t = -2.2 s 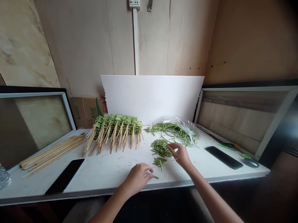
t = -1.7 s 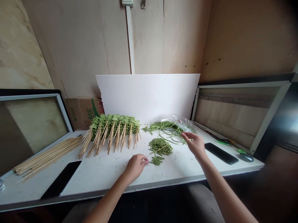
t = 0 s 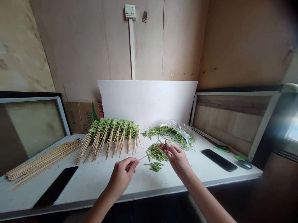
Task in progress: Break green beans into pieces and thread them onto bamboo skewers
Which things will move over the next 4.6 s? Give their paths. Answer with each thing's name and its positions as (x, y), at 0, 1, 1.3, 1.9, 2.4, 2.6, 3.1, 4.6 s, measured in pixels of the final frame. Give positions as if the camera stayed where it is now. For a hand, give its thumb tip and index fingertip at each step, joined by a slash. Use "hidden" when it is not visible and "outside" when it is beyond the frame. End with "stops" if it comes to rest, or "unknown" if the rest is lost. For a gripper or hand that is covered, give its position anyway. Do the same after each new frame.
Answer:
bamboo skewer with green bean pieces: (148, 155) (147, 156) (147, 156) (148, 159) (143, 149) (143, 149) (145, 151) (147, 155)
short green bean piece: (165, 144) (165, 144) (164, 145) (153, 154) (144, 147) (144, 148) hidden hidden
short green bean piece: hidden hidden hidden hidden hidden (161, 164) (163, 150) (164, 144)
left hand: (138, 161)/(138, 167) (133, 160)/(135, 165) (132, 161)/(134, 165) (136, 165)/(138, 168) (129, 157)/(131, 160) (129, 157)/(130, 161) (131, 159)/(132, 163) (133, 161)/(134, 166)
right hand: (167, 144)/(164, 144) (166, 145)/(165, 145) (166, 147)/(164, 146) (155, 156)/(155, 157) (157, 159)/(156, 160) (161, 163)/(160, 166) (162, 152)/(162, 150) (166, 144)/(163, 145)

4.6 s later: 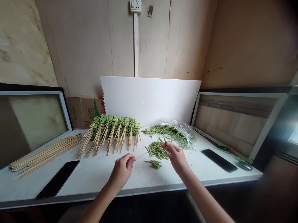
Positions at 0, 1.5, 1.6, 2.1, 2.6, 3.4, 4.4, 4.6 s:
short green bean piece: (165, 142) (152, 149) hidden hidden hidden hidden hidden hidden
short green bean piece: hidden hidden hidden (158, 159) (167, 142) (165, 144) (155, 153) (154, 155)
right hand: (168, 142)/(164, 143) (158, 149)/(155, 147) (155, 154)/(153, 154) (157, 158)/(158, 159) (169, 143)/(165, 143) (167, 144)/(164, 145) (157, 151)/(155, 152) (155, 153)/(154, 154)

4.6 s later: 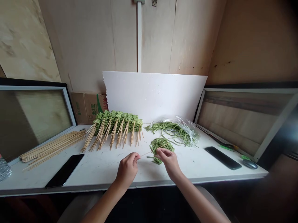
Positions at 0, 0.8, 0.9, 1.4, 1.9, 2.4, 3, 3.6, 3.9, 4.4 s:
bamboo skewer with green bean pieces: (152, 151) (146, 142) (145, 142) (150, 147) stops
short green bean piece: hidden (149, 155) (149, 149) (166, 137) (166, 138) (165, 140) (164, 142) (165, 139) (164, 140) (157, 146)
left hand: (136, 156)/(139, 159) (131, 150)/(133, 152) (130, 149)/(133, 152) (134, 152)/(136, 155) (135, 152)/(136, 157) (135, 153)/(136, 157) (133, 153)/(135, 157) (134, 155)/(138, 157) (130, 157)/(137, 158) (131, 157)/(138, 157)
right hand: (158, 149)/(156, 150) (150, 154)/(149, 156) (150, 150)/(150, 151) (168, 138)/(165, 138) (168, 138)/(165, 140) (168, 139)/(165, 142) (166, 141)/(164, 142) (166, 139)/(165, 140) (165, 141)/(164, 141) (158, 146)/(157, 147)

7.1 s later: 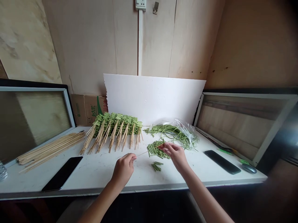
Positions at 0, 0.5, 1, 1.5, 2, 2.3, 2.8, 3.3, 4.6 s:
short green bean piece: (163, 144) (163, 144) (154, 146) hidden hidden hidden hidden hidden hidden
short green bean piece: hidden hidden (158, 163) (158, 163) (165, 144) (166, 142) (165, 142) (165, 143) (157, 147)
right hand: (166, 143)/(162, 145) (163, 145)/(161, 145) (159, 147)/(155, 147) (159, 164)/(159, 164) (167, 144)/(164, 146) (168, 143)/(166, 142) (167, 143)/(164, 143) (167, 143)/(164, 143) (159, 147)/(157, 146)

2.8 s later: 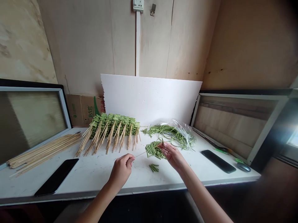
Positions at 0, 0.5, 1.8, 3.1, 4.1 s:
short green bean piece: (162, 142) (162, 143) (155, 147) hidden hidden
right hand: (164, 143)/(161, 143) (164, 143)/(161, 144) (157, 147)/(154, 147) (164, 143)/(162, 145) (163, 145)/(161, 146)

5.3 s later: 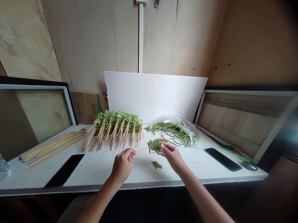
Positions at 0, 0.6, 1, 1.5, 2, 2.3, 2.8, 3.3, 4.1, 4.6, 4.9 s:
short green bean piece: (159, 165) (157, 164) (159, 153) (166, 141) (165, 141) (165, 142) (164, 145) (163, 145) (159, 148) (158, 146) (157, 145)
right hand: (162, 145)/(160, 144) (157, 165)/(158, 166) (157, 154)/(157, 154) (169, 141)/(165, 141) (167, 142)/(164, 142) (167, 142)/(164, 144) (165, 144)/(163, 145) (164, 144)/(162, 145) (160, 147)/(160, 149) (158, 151)/(158, 149) (159, 147)/(156, 149)

